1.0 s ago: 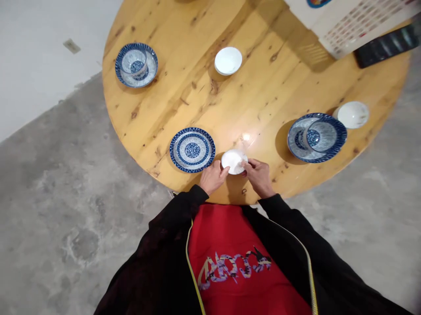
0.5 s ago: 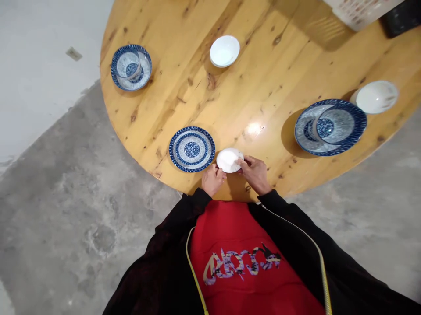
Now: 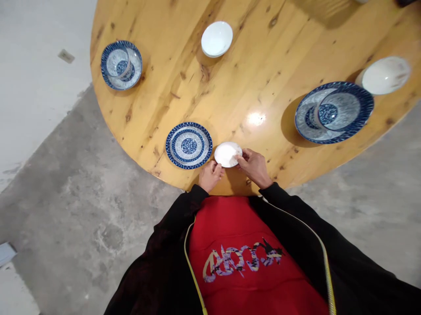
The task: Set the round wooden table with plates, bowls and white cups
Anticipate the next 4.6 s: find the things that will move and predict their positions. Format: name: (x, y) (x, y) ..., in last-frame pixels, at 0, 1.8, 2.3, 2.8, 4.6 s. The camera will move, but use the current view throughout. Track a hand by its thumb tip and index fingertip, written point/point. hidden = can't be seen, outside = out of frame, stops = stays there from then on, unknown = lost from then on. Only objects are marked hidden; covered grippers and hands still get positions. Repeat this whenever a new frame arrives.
right hand: (237, 157)/(236, 158) (246, 156)/(247, 157) (202, 181)/(208, 177) (160, 215)/(165, 209) unknown

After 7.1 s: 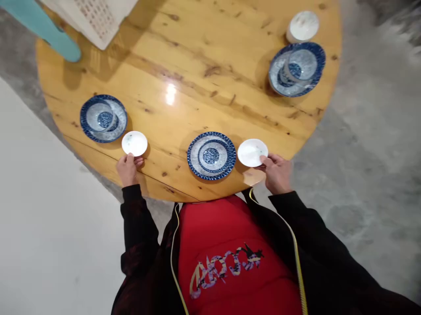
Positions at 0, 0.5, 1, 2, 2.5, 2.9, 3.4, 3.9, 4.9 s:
small white dish: (253, 152) (256, 154) (252, 151) (249, 149) (249, 147) (250, 147) (250, 147) (250, 147) (245, 144)
right hand: (260, 155)/(260, 154) (264, 158)/(262, 157) (262, 153)/(259, 153) (262, 149)/(257, 150) (260, 145)/(255, 145) (282, 143)/(279, 149) (276, 150)/(273, 150) unknown

